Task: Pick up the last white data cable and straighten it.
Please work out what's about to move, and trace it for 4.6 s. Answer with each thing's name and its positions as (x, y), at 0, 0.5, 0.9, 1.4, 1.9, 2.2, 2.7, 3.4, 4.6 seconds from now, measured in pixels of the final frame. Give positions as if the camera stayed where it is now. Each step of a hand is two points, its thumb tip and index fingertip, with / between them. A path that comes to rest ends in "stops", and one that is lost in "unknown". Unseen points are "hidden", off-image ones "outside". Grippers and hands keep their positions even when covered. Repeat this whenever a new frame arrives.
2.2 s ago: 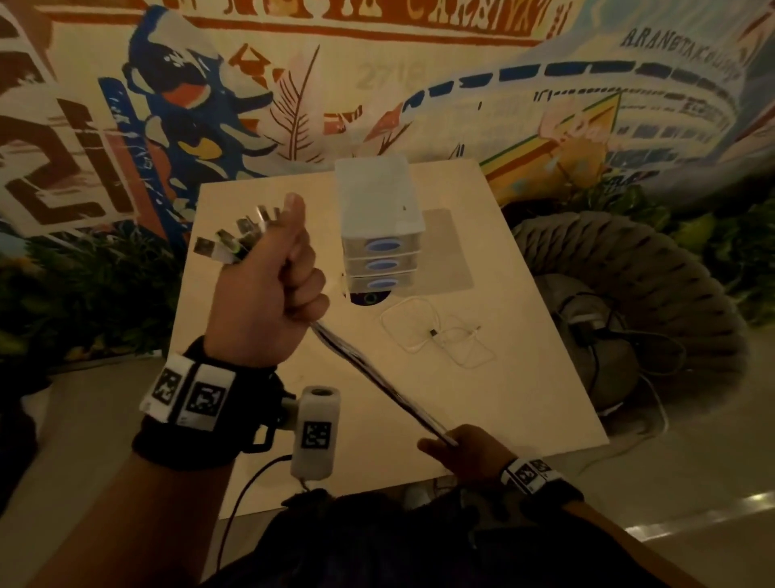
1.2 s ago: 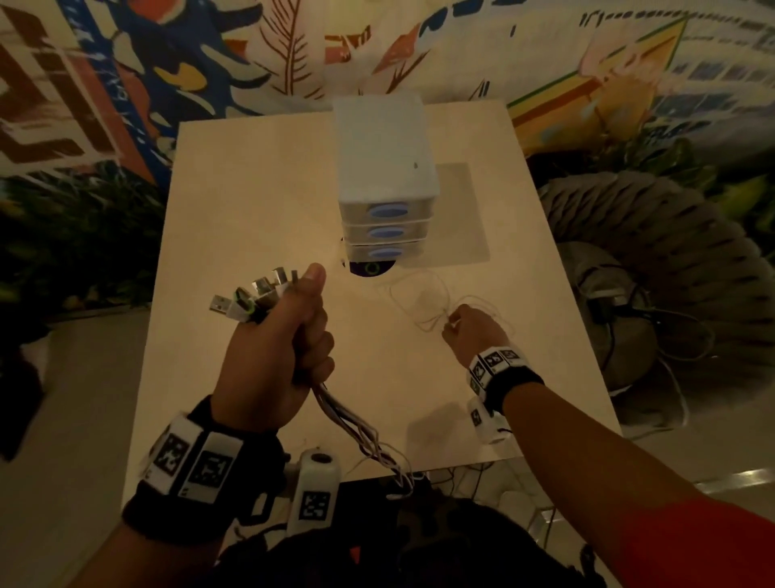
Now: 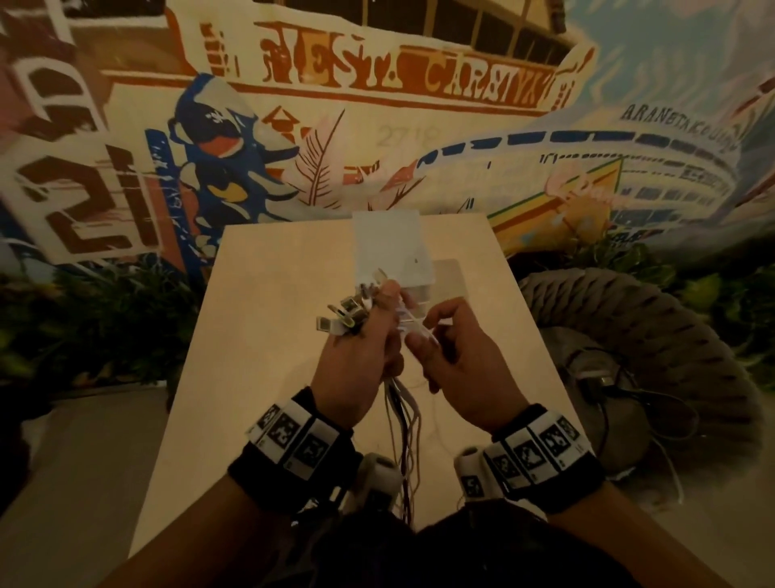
white data cable: (413, 325) (399, 359) (400, 372) (402, 356) hidden hidden hidden hidden hidden
bundle of black and white USB cables: (392, 388) (340, 362) (329, 340) (395, 368) (367, 350) (363, 367) (379, 382) (348, 352) (341, 348)
left hand: (391, 287)/(415, 310) (308, 254)/(316, 297) (270, 221)/(289, 272) (432, 278)/(401, 314) (378, 237)/(340, 286) (398, 281)/(384, 301) unknown
right hand: (415, 335)/(427, 333) (486, 405)/(482, 428) (516, 478)/(509, 482) (411, 402)/(398, 298) (328, 336)/(364, 372) (370, 344)/(364, 263) (311, 284)/(280, 273) (346, 371)/(378, 390) (469, 534)/(462, 514)

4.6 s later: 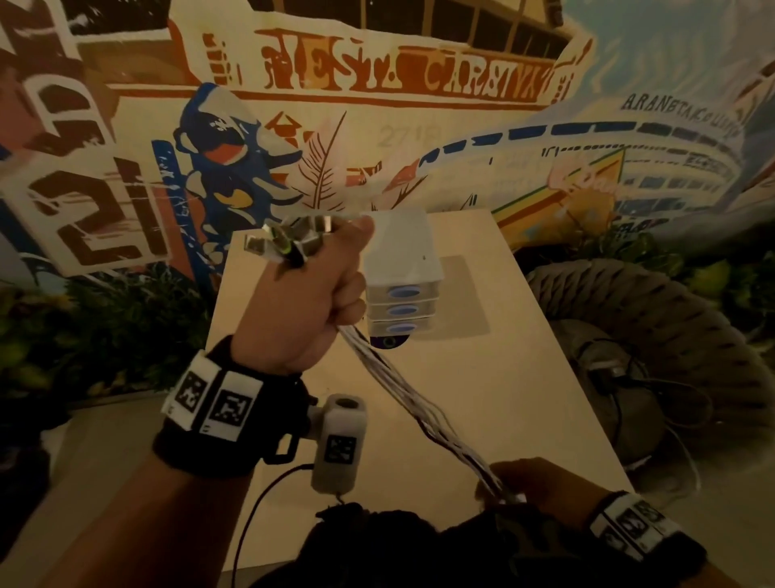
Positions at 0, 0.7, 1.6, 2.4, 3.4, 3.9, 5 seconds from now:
bundle of black and white USB cables: (358, 343) (371, 337) (411, 335) (432, 363) (418, 361) (419, 307) (353, 333)
left hand: (366, 229)/(326, 260) (375, 241)/(342, 271) (399, 323)/(409, 331) (415, 362)/(408, 357) (408, 353)/(395, 354) (437, 336)/(447, 305) (377, 307)/(341, 310)
right hand: (490, 522)/(481, 504) (407, 359)/(425, 388) (418, 299)/(437, 336) (401, 377)/(399, 371) (402, 386)/(405, 388) (399, 328)/(422, 348) (425, 337)/(436, 371)

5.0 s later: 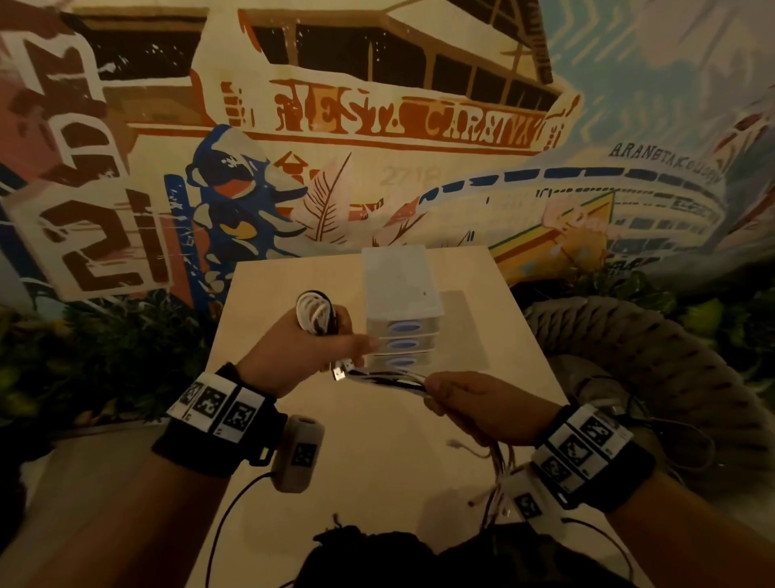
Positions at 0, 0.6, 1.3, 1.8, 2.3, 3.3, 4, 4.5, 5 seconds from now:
bundle of black and white USB cables: (357, 370) (385, 388) (410, 393) (400, 392) (403, 346) (343, 345) (361, 330) (358, 360) (397, 405)
left hand: (381, 345)/(346, 347) (379, 379)/(409, 360) (391, 393)/(375, 393) (384, 398)/(374, 399) (421, 388)/(420, 342) (363, 302)/(339, 337) (406, 314)/(374, 352) (365, 339)/(371, 351) (388, 410)/(392, 408)
right hand: (427, 375)/(438, 410) (421, 375)/(439, 410) (403, 370)/(407, 407) (389, 403)/(403, 413) (395, 361)/(420, 403) (439, 404)/(455, 436) (366, 391)/(378, 414) (402, 375)/(427, 403) (413, 384)/(420, 411)

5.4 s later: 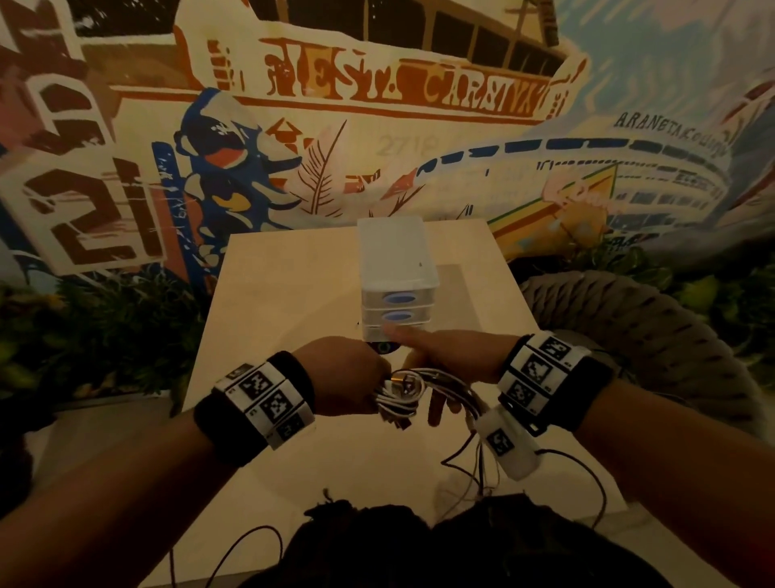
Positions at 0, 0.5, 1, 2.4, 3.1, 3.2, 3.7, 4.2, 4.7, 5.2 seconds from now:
bundle of black and white USB cables: (404, 389) (397, 383) (388, 380) (350, 325) (393, 375) (398, 381) (409, 393) (390, 384) (388, 385) (380, 319)
left hand: (384, 401)/(374, 388) (380, 402)/(361, 391) (381, 392)/(368, 378) (394, 344)/(382, 332) (395, 381)/(398, 378) (392, 384)/(388, 380) (383, 390)/(386, 385) (374, 387)/(360, 392) (377, 391)/(380, 375) (429, 331)/(451, 303)
right hand: (378, 338)/(396, 392) (379, 417)/(386, 408) (376, 403)/(383, 410) (405, 359)/(403, 387) (404, 364)/(408, 394) (411, 367)/(404, 391) (391, 351)/(397, 410) (373, 407)/(397, 417) (380, 396)/(410, 407) (369, 339)/(354, 341)

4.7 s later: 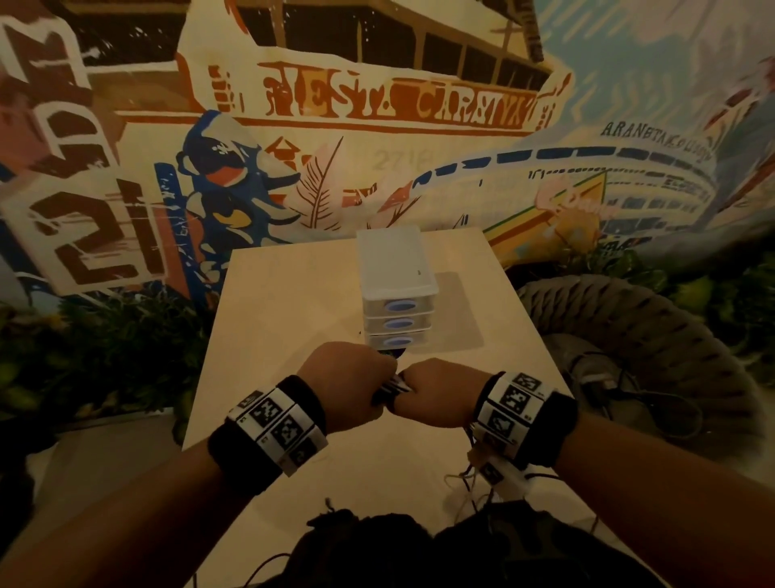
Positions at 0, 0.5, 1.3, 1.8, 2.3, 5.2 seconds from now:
bundle of black and white USB cables: (392, 388) (384, 323) (374, 329) (395, 368) (410, 368) (404, 301)
left hand: (382, 395)/(385, 379) (431, 330)/(450, 304) (405, 341)/(394, 343) (403, 376)/(390, 371) (397, 369)/(385, 370) (388, 308)/(384, 296)
right hand: (386, 399)/(415, 408) (373, 343)/(359, 345) (423, 362)/(420, 387) (415, 332)/(417, 380) (387, 389)/(399, 387) (401, 245)/(395, 281)

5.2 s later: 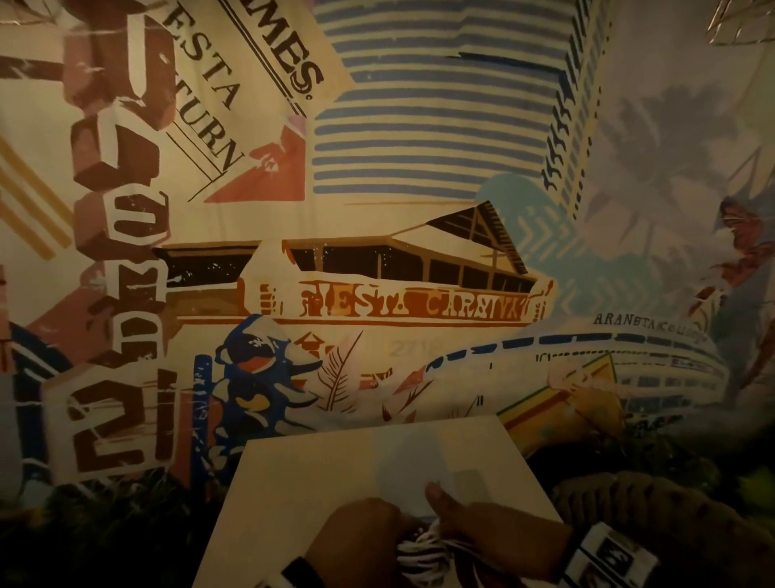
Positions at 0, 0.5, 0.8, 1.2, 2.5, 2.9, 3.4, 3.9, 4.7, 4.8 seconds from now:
bundle of black and white USB cables: (426, 552) (430, 487) (445, 524) (442, 515) (385, 471) (383, 492) (426, 555) (442, 579) outside outside
left hand: (408, 557)/(404, 536) (419, 505)/(409, 492) (435, 503)/(415, 498) (443, 521)/(418, 510) (429, 487)/(434, 476) (411, 529)/(405, 511) (439, 559)/(434, 529) (446, 585)/(435, 551) outside outside
right hand: (421, 502)/(415, 519) (401, 510)/(421, 524) (412, 511)/(429, 528) (421, 574)/(429, 561) (407, 566)/(409, 575) (459, 543)/outside (457, 479)/(475, 566) (421, 535)/outside outside outside

